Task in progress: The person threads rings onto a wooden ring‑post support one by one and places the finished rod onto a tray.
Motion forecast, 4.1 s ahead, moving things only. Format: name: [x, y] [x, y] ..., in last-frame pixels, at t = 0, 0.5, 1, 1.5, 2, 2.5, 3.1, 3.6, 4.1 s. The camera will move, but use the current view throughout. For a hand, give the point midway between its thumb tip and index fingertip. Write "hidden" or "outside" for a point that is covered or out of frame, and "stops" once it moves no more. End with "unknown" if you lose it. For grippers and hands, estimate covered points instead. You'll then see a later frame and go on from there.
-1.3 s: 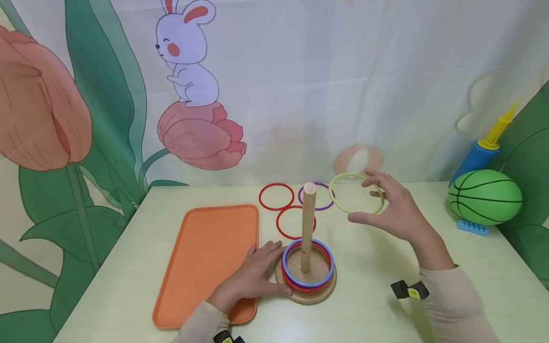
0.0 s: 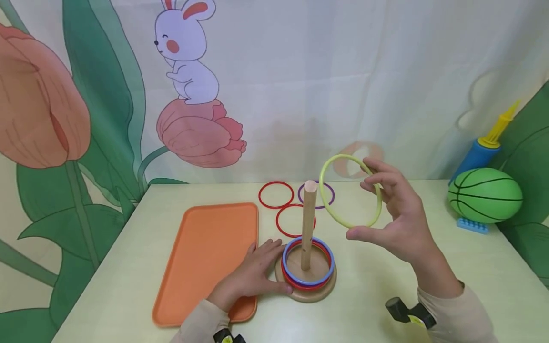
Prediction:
yellow plastic ring: [350, 191] [340, 193] [331, 197] [328, 202] [325, 209] [320, 222] [314, 237] [314, 243] [311, 248]
right hand: [352, 204] [341, 206] [330, 210] [330, 222] [335, 234] [332, 245] [327, 258] [327, 261] [324, 266]

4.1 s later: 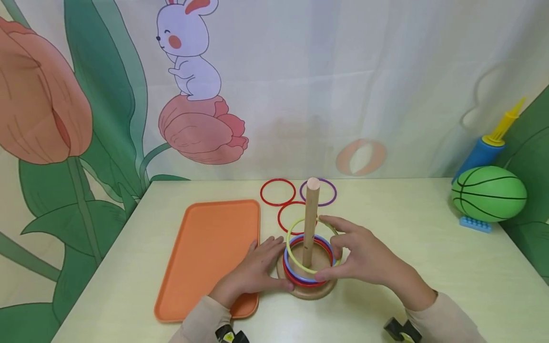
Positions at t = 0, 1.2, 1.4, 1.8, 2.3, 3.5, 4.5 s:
yellow plastic ring: [313, 246] [309, 257] stops
red plastic ring: [298, 218] [298, 218] [298, 218] [298, 218] [298, 218] [298, 218] [335, 229]
right hand: [326, 263] [318, 269] [317, 269] [315, 269] [314, 255] [319, 223] [340, 240]

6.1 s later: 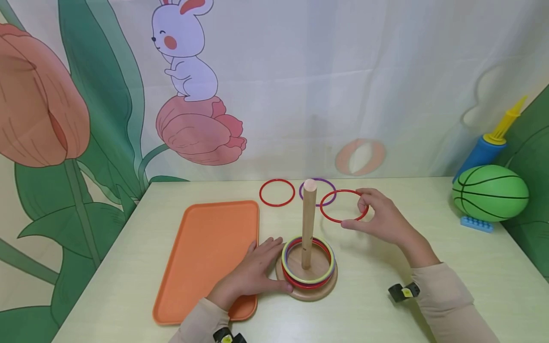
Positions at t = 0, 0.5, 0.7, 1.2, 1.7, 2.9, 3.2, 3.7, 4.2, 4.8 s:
red plastic ring: [344, 207] [347, 199] [348, 199] [349, 195] [350, 191] [352, 183] [358, 179] [357, 182] [334, 193] [320, 207]
right hand: [347, 216] [351, 209] [351, 210] [353, 208] [354, 206] [360, 204] [365, 203] [364, 209] [349, 221] [333, 233]

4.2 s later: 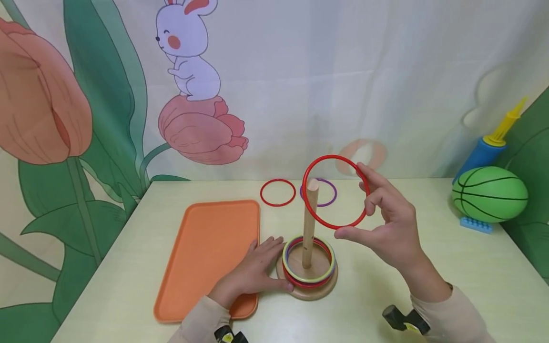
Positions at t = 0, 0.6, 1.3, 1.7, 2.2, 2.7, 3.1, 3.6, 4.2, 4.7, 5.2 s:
red plastic ring: [335, 192] [321, 207] [318, 213] [317, 215] [317, 218] [315, 224] [314, 231] [314, 234] [313, 242] [309, 248] [308, 252]
right hand: [350, 220] [334, 232] [332, 238] [333, 238] [332, 240] [331, 245] [331, 250] [329, 252] [327, 257] [323, 261] [322, 265]

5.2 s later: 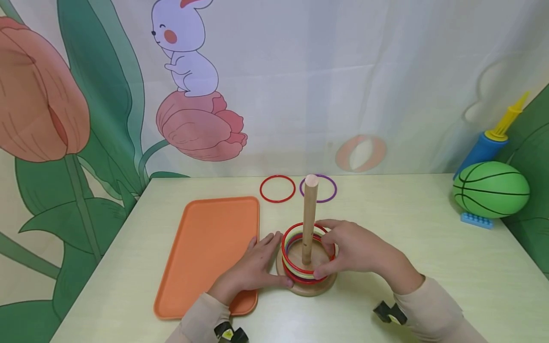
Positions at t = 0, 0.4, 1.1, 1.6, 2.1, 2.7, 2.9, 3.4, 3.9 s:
purple plastic ring: [318, 188] [318, 188] [318, 188] [318, 188] [318, 188] [318, 188] [319, 188] [336, 208] [339, 211]
right hand: [322, 261] [321, 262] [321, 264] [317, 260] [335, 218] [327, 203] [324, 200] [337, 220] [340, 220]

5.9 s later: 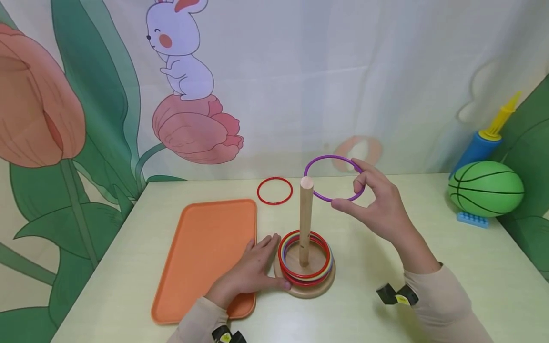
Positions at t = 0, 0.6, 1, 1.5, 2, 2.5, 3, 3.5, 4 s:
purple plastic ring: [335, 179] [341, 174] [343, 172] [345, 171] [333, 181] [318, 198] [319, 213] [317, 226] [311, 239]
right hand: [342, 197] [348, 195] [352, 194] [352, 195] [345, 208] [333, 223] [335, 233] [332, 242] [327, 253]

